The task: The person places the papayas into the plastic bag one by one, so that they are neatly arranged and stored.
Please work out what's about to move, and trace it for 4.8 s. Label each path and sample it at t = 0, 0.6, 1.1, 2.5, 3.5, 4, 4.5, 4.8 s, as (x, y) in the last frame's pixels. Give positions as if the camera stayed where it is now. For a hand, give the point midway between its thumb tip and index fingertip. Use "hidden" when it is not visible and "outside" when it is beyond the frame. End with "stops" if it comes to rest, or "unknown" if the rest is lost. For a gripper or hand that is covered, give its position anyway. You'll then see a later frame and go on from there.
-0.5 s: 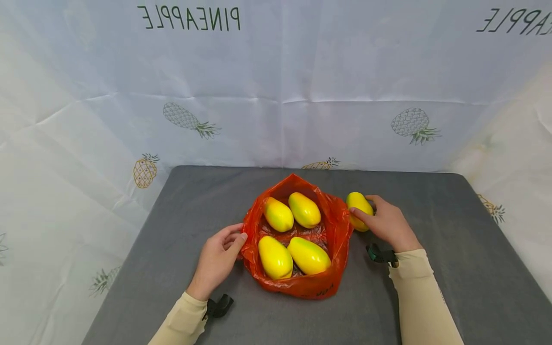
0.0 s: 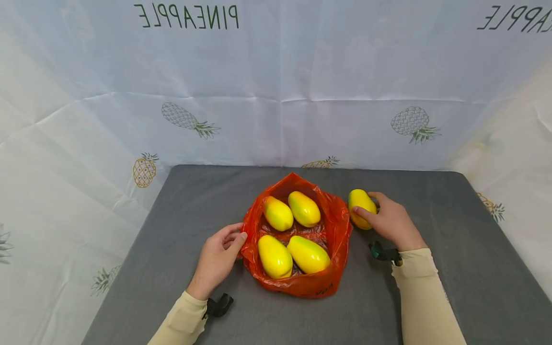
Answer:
yellow papaya: (361, 208) (369, 200) (355, 198) (321, 220) (314, 227) stops
right hand: (364, 202) (370, 195) (354, 194) (318, 219) (312, 228) (314, 229) stops

